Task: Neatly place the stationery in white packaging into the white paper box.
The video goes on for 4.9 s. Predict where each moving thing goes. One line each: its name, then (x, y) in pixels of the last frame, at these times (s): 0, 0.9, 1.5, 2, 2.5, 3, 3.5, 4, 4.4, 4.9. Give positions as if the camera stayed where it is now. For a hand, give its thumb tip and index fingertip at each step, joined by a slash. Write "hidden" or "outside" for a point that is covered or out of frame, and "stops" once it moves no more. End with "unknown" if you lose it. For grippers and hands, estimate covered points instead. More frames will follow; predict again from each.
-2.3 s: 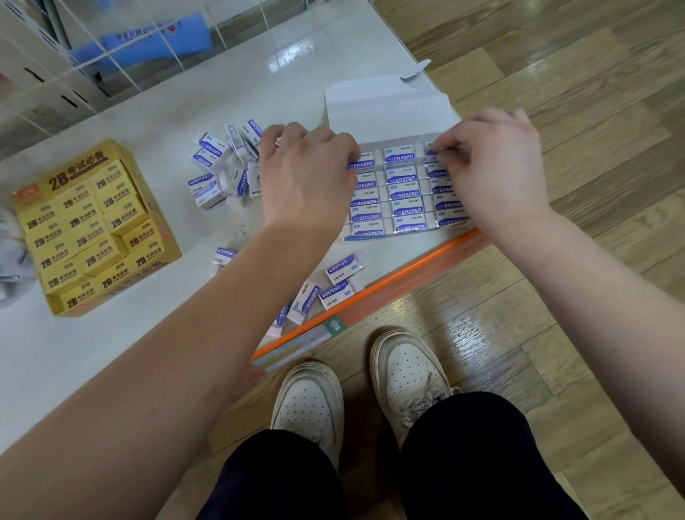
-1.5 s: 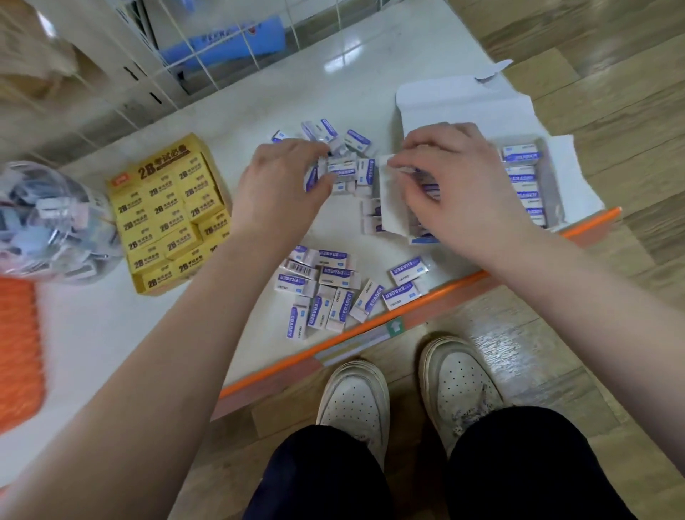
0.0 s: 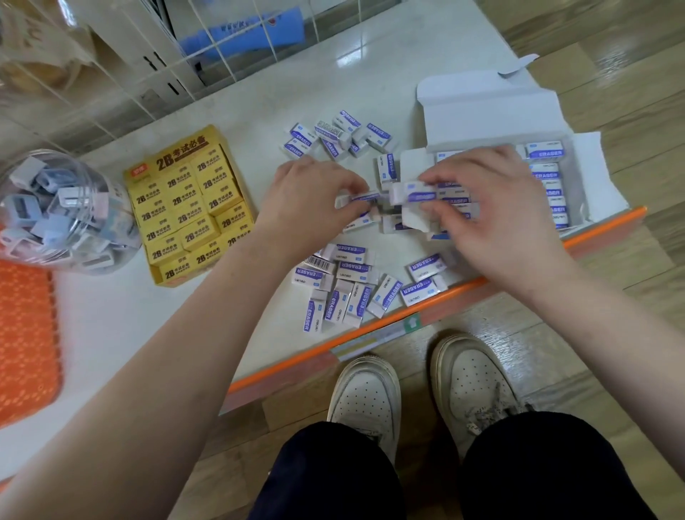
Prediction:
white and blue eraser: (412, 193) (512, 174) (493, 174) (493, 172) stops
white and blue eraser: (362, 199) (464, 176) (450, 177) (454, 176) (454, 172) hidden hidden hidden hidden hidden
white and blue eraser: hidden hidden hidden hidden hidden hidden hidden (342, 173) (370, 153) (454, 153)
white and blue eraser: hidden hidden hidden hidden hidden hidden hidden (308, 176) (310, 173) (341, 163)
left hand: (370, 192)/(366, 181) (453, 172)/(465, 151) (441, 173)/(445, 156) (445, 168)/(444, 158) (453, 166)/(449, 164) (311, 191)/(312, 171) (329, 154)/(311, 106) (324, 184)/(327, 155) (323, 176)/(328, 137) (347, 163)/(351, 140)
right hand: (427, 197)/(424, 176) (532, 176)/(524, 154) (511, 170)/(501, 166) (511, 170)/(508, 169) (521, 164)/(493, 158) (436, 183)/(422, 167) (364, 151)/(362, 99) (339, 180)/(336, 143) (371, 154)/(374, 144) (448, 160)/(443, 121)

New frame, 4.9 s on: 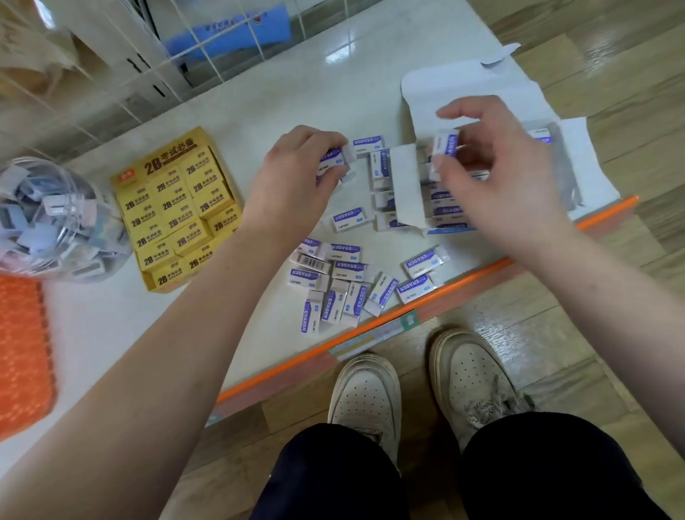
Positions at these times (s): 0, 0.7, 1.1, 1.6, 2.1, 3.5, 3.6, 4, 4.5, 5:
white and blue eraser: (444, 148) (544, 151) (534, 155) (535, 150) hidden (533, 155) stops
white and blue eraser: (332, 161) (448, 178) (451, 170) (446, 161) (453, 167) (441, 184) (446, 188) stops
white and blue eraser: (349, 219) (349, 219) (349, 219) (349, 219) (349, 219) (349, 219) (349, 219) (349, 219) (334, 216) (335, 215)
left hand: (338, 161)/(341, 138) (454, 178)/(457, 151) (453, 169)/(454, 145) (458, 157)/(457, 138) (470, 170)/(465, 145) (368, 214)/(364, 172) (370, 220)/(361, 176) (338, 226)/(334, 208) (329, 219)/(332, 199) (339, 216)/(344, 191)
right hand: (439, 155)/(433, 116) (546, 154)/(533, 133) (542, 158)/(534, 138) (526, 147)/(523, 135) (468, 164)/(462, 127) (426, 184)/(413, 171) (414, 188)/(400, 171) (380, 217)/(374, 209) (394, 225)/(383, 207) (382, 236)/(374, 218)

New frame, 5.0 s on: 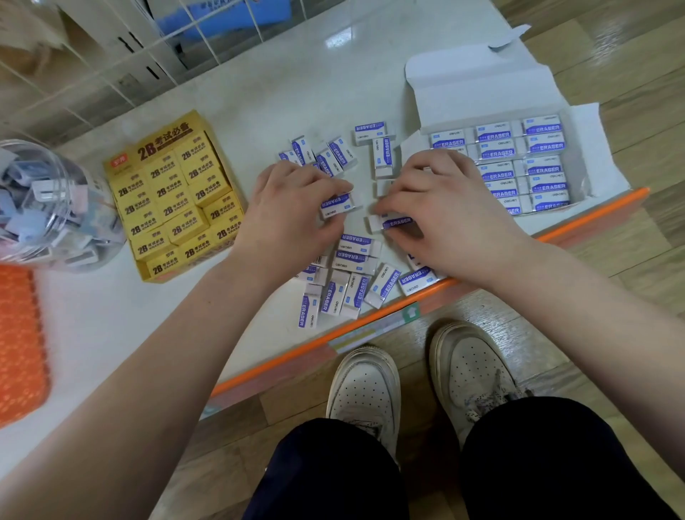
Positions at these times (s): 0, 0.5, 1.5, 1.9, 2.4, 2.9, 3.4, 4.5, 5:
white and blue eraser: (337, 204) (349, 187) (525, 143) (535, 147) (506, 167) (502, 165) hidden (498, 167) (498, 167)
white and blue eraser: (390, 221) (490, 147) (530, 167) (543, 158) (558, 164) (551, 162) hidden (547, 160) (547, 160)
left hand: (341, 206)/(346, 179) (354, 195)/(363, 170) (507, 164)/(519, 135) (523, 166)/(532, 138) (478, 164)/(489, 157) (472, 163)/(472, 161) (473, 149)/(476, 141) (322, 190)/(313, 147) (312, 191)/(321, 169)
right hand: (385, 226)/(377, 208) (491, 155)/(477, 132) (511, 178)/(511, 135) (534, 163)/(531, 132) (573, 165)/(546, 143) (546, 161)/(548, 152) (489, 160)/(489, 140) (327, 200)/(316, 163) (324, 236)/(332, 205)

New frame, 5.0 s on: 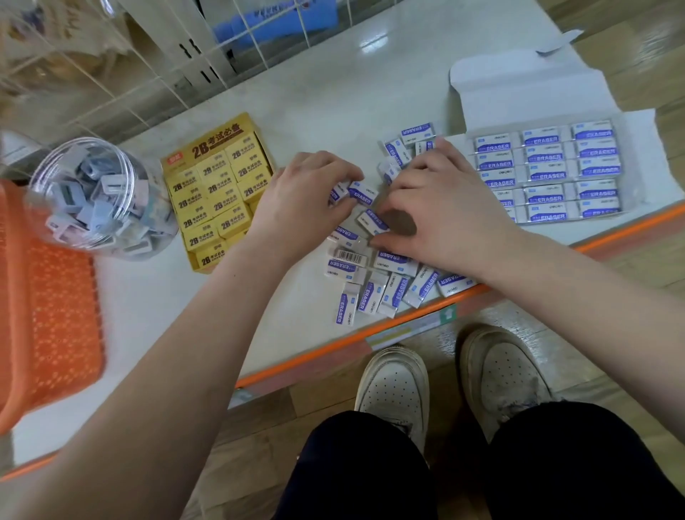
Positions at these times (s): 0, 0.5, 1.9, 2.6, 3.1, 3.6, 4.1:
white and blue eraser: (342, 193) (372, 169) (520, 174) (502, 193) (500, 195) (505, 188) (499, 193)
white and blue eraser: (372, 222) (414, 197) (575, 167) (550, 193) (540, 195) (547, 188) (548, 188)
left hand: (354, 191)/(363, 170) (368, 178)/(365, 159) (519, 175)/(520, 148) (502, 192)/(491, 175) (500, 193)/(490, 179) (499, 199)/(495, 187) (374, 282)/(390, 254)
right hand: (365, 234)/(373, 205) (421, 212)/(421, 192) (574, 177)/(568, 152) (543, 188)/(538, 173) (539, 181)/(530, 173) (543, 182)/(536, 174) (464, 281)/(452, 256)

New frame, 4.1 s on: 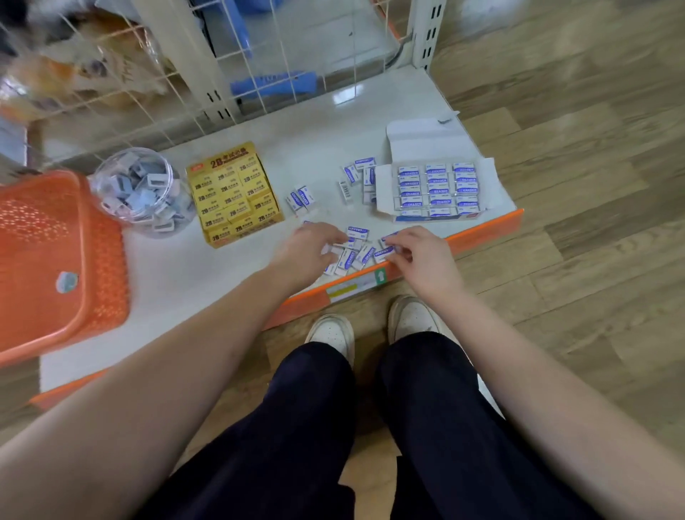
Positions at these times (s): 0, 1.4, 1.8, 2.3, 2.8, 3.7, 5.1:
white and blue eraser: hidden (327, 227) (342, 202) (423, 183) (427, 183) (432, 181) (411, 213)
white and blue eraser: hidden (348, 227) (376, 207) (473, 169) (458, 187) (469, 199) hidden
left hand: (335, 254)/(346, 237) (328, 231)/(324, 214) (345, 205)/(339, 189) (427, 184)/(428, 170) (433, 188)/(432, 176) (431, 182)/(431, 171) (394, 219)/(397, 194)
right hand: (391, 253)/(384, 239) (355, 233)/(360, 219) (385, 218)/(376, 197) (474, 170)/(473, 150) (472, 188)/(451, 174) (473, 200)/(468, 189) (417, 206)/(410, 203)

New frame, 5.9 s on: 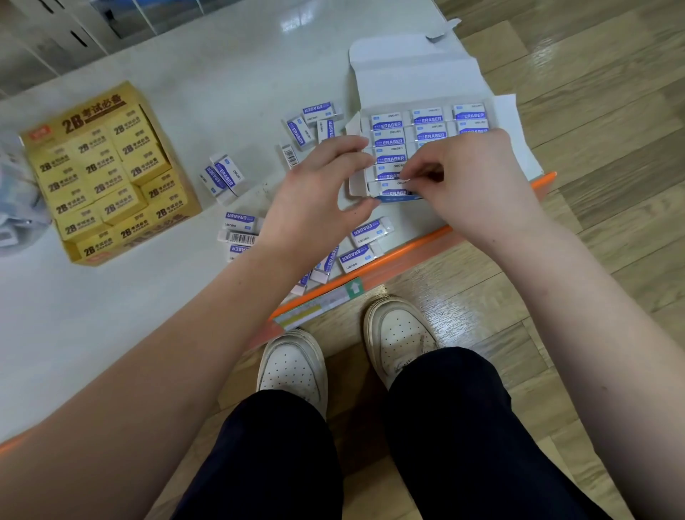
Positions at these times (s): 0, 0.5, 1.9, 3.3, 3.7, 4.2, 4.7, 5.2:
white and blue eraser: (324, 265) hidden (312, 216) (301, 224) (340, 153) (430, 181) (442, 186) (431, 185)
white and blue eraser: (368, 232) hidden (337, 224) (338, 230) (382, 204) (484, 172) (487, 171) (476, 177)
left hand: (373, 197)/(368, 158) (397, 209)/(377, 170) (322, 228)/(300, 197) (308, 222)/(300, 199) (341, 156)/(337, 137) (436, 172)/(440, 155) (442, 177)/(429, 177) (424, 169)/(424, 169)
right hand: (407, 170)/(398, 169) (405, 179)/(398, 177) (343, 228)/(341, 227) (356, 227)/(334, 208) (396, 208)/(373, 185) (502, 173)/(482, 153) (492, 166)/(475, 150) (488, 166)/(467, 166)

